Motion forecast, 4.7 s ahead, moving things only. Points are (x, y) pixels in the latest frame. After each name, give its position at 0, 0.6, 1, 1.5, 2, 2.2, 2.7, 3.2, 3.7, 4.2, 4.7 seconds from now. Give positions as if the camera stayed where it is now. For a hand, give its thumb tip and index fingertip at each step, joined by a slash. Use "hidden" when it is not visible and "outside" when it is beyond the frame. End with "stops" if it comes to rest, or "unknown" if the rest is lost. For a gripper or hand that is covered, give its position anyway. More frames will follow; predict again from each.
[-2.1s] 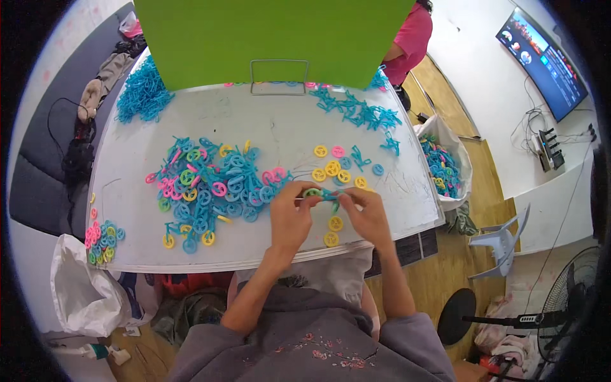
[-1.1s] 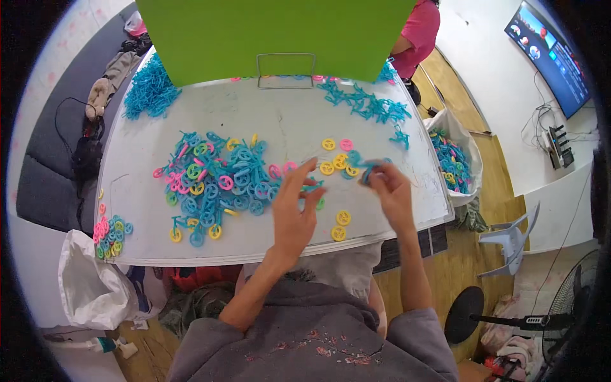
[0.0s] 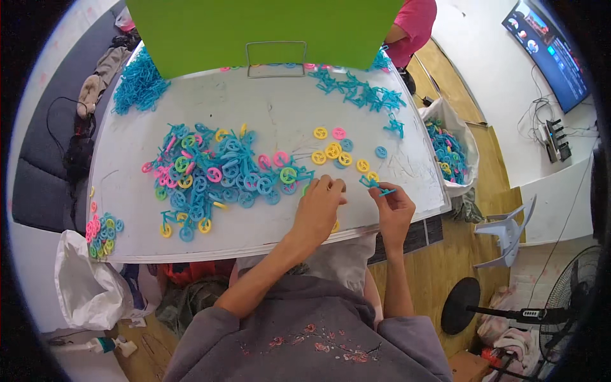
blue plastic bicycle frame: (376, 186) (365, 192) (345, 199) (341, 204) (351, 196) (344, 194) (340, 194) (335, 197) (374, 192) (352, 200) (345, 198)
yellow plastic wheel: (334, 204) (332, 197) (317, 187) (322, 189) (332, 191) (328, 190) (325, 189) (314, 188) (377, 206) (367, 210) (341, 215)
yellow plastic wheel: (335, 225) (335, 225) (335, 225) (335, 225) (335, 225) (335, 225) (335, 225) (335, 225) (335, 222) (327, 203) (333, 210)
left hand: (340, 203)/(340, 194) (330, 198)/(333, 186) (323, 189)/(322, 189) (327, 192)/(329, 188) (325, 189)/(336, 185) (318, 188)/(328, 183) (313, 191)/(322, 181) (318, 192)/(321, 172) (335, 222)/(332, 212) (329, 200)/(332, 198) (321, 209)/(327, 204)
right hand: (374, 189)/(378, 186) (362, 195)/(366, 190) (347, 203)/(349, 197) (341, 207)/(341, 199) (344, 198)/(345, 195) (339, 198)/(339, 195) (335, 196)/(336, 193) (343, 207)/(339, 188) (375, 194)/(377, 186) (349, 205)/(351, 192) (339, 199)/(340, 189)

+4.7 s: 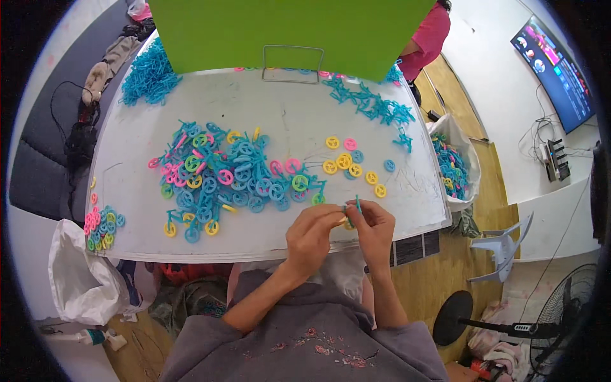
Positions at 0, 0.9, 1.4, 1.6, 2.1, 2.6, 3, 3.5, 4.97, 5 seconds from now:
blue plastic bicycle frame: (354, 208) (352, 211) (350, 208) (352, 208) (338, 209) (335, 212) (332, 208) (316, 193) hidden hidden
yellow plastic wheel: (349, 225) hidden hidden hidden (335, 226) (329, 228) (324, 216) hidden hidden hidden
yellow plastic wheel: (343, 220) (330, 207) (330, 207) (331, 209) (328, 202) (325, 201) (322, 200) (307, 190) hidden hidden
left hand: (331, 218)/(337, 214) (329, 206)/(329, 204) (325, 206)/(328, 202) (326, 208)/(329, 204) (321, 200)/(327, 193) (318, 200)/(319, 192) (314, 197)/(317, 190) (308, 198)/(308, 181) (286, 201)/(293, 190) (288, 202)/(296, 191)
right hand: (348, 209)/(349, 199) (342, 213)/(343, 209) (341, 211)/(342, 209) (341, 210)/(340, 210) (335, 211)/(338, 201) (334, 206)/(333, 205) (335, 206)/(337, 199) (356, 198)/(359, 182) (405, 146)/(412, 143) (406, 146)/(412, 143)

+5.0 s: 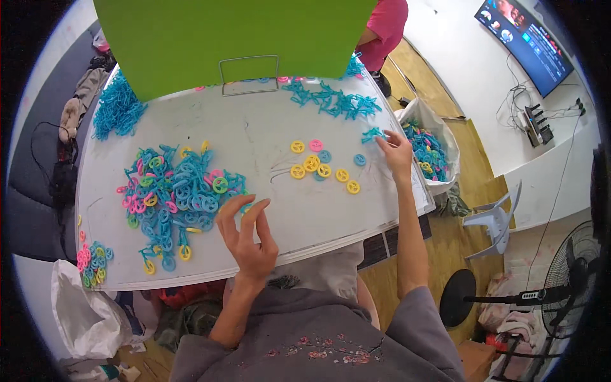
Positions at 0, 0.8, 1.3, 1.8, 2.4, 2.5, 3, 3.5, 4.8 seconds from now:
blue plastic bicycle frame: (373, 135) (332, 167) (312, 192) (331, 181) (319, 194) (321, 191) (322, 186) (327, 183) (361, 182)
blue plastic bicycle frame: hidden (331, 166) (336, 153) stops
yellow plastic wheel: (298, 171) hidden hidden (303, 172) (298, 188) (299, 189) (306, 188) (307, 191) (355, 189)
left hand: (258, 213)/(263, 201) (330, 174)/(328, 159) (307, 172)/(307, 167) (299, 172)/(293, 166) (295, 188)/(294, 186) (295, 189)/(294, 187) (292, 189)/(297, 185) (304, 192)/(303, 187) (316, 163)/(307, 153)
right hand: (377, 138)/(383, 133) (343, 160)/(336, 159) (323, 189)/(327, 162) (329, 183)/(333, 181) (316, 196)/(319, 192) (317, 194)/(319, 191) (318, 184)/(314, 189) (320, 188)/(323, 181) (360, 178)/(357, 170)

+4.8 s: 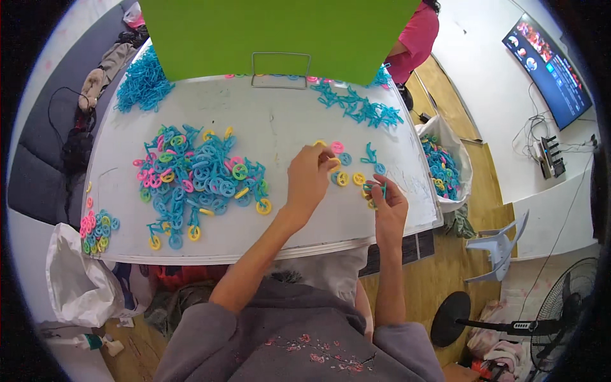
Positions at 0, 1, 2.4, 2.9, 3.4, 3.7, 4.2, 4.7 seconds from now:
blue plastic bicycle frame: (375, 188) (343, 195) (332, 201) (268, 189) stops
blue plastic bicycle frame: (368, 155) (368, 155) (368, 155) (368, 155) (370, 153) (370, 158) (383, 174) (336, 200)
yellow plastic wheel: (368, 194) (336, 210) (325, 213) (277, 203) (279, 203) (280, 203) (280, 203) hidden
yellow plastic wheel: (334, 163) (323, 190) (322, 193) (254, 191) stops
yellow plastic wheel: (342, 179) (342, 179) (342, 179) (342, 179) (342, 179) (342, 179) (344, 173) (322, 192)
left hand: (334, 164)/(327, 154) (320, 188)/(319, 188) (314, 189)/(317, 185) (261, 187)/(257, 172) (295, 186)/(300, 174) (327, 175)/(330, 161) (346, 176)/(341, 168) (320, 187)/(321, 187)
right hand: (375, 184)/(373, 176) (333, 196)/(334, 190) (329, 202)/(328, 193) (275, 190)/(276, 177) (369, 157)/(378, 154) (368, 166)/(373, 160) (379, 183)/(379, 177) (337, 202)/(338, 192)

